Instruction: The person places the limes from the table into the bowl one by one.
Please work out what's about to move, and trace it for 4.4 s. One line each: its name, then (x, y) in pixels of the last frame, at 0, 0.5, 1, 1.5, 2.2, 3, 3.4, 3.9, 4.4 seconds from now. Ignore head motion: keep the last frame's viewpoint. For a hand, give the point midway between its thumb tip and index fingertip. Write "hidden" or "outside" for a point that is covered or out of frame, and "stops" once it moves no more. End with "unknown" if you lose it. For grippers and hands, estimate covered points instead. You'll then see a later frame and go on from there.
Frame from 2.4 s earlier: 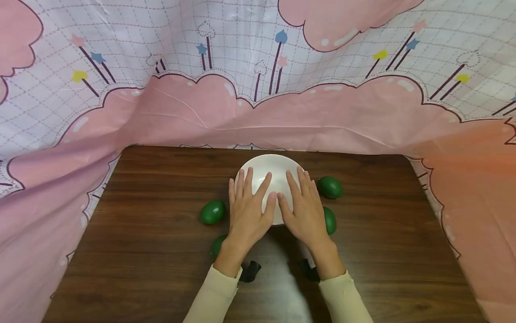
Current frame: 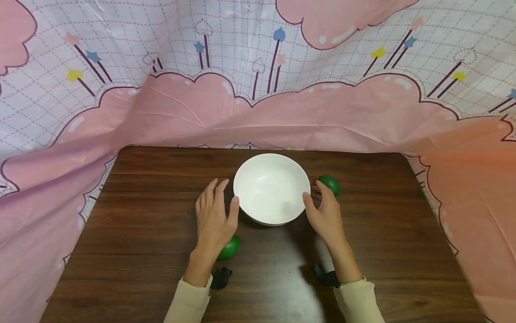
left hand: (237, 188) (230, 191) (224, 194) (225, 198) (228, 202) (223, 206) stops

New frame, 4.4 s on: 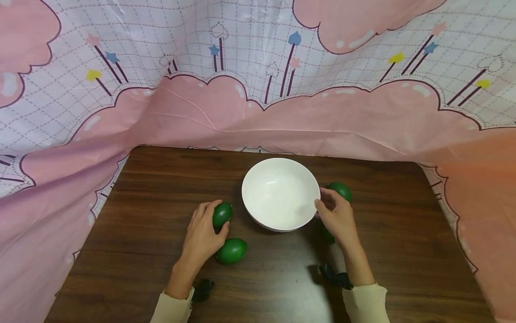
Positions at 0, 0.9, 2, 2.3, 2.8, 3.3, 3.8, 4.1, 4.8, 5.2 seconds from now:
green lime: (222, 214) (221, 214) (220, 213) (221, 212) (222, 210) (221, 206) (227, 203) (229, 200) (233, 199) (237, 195)
left hand: (229, 211) (229, 211) (228, 210) (229, 208) (231, 207) (231, 202) (236, 201) (238, 198) (242, 196) (246, 192)

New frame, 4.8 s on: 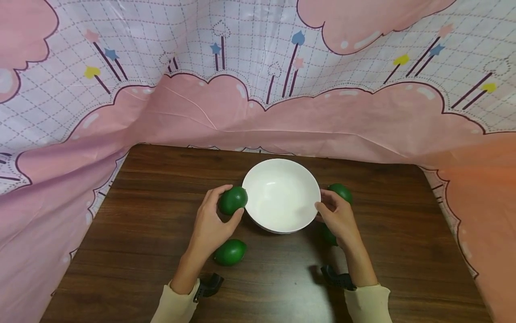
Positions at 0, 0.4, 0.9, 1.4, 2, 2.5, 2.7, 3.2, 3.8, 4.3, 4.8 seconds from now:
green lime: (233, 200) (237, 196) (240, 193) (244, 191) (249, 191) (251, 191) (253, 191) (257, 193) (261, 194) (262, 197) (268, 199)
left hand: (242, 197) (246, 193) (249, 191) (253, 190) (258, 190) (260, 190) (261, 190) (265, 192) (269, 193) (271, 196) (276, 198)

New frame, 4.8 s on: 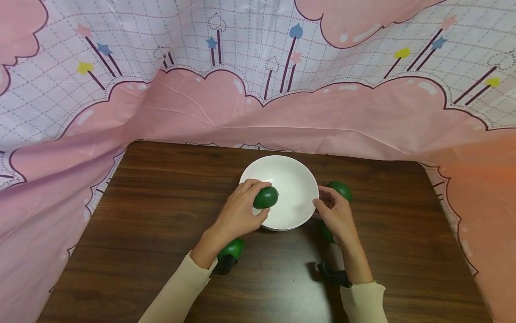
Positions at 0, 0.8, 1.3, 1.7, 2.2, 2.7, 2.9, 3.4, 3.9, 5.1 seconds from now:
left hand: (273, 197) (276, 199) (277, 200) (277, 200) (277, 201) (277, 201) (276, 201) (276, 201) (276, 200) (268, 213)

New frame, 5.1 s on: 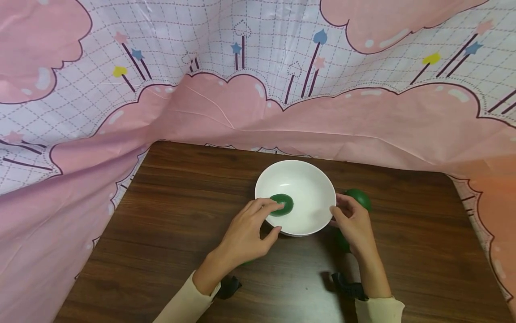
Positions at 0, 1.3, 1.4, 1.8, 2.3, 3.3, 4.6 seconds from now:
left hand: (284, 217) (272, 226) (271, 227) (267, 231) (264, 235) (259, 240) (258, 252)

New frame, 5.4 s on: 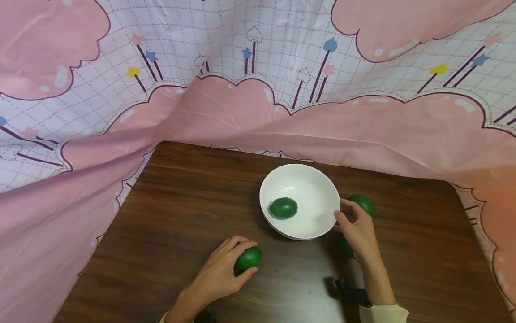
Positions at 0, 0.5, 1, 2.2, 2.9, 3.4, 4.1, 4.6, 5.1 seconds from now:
green lime: (248, 259) (248, 259) (247, 256) (249, 247) (251, 241) (251, 239) (253, 237) (256, 232) (258, 228)
left hand: (261, 255) (260, 254) (260, 251) (261, 242) (262, 238) (263, 234) (264, 232) (267, 229) (268, 226)

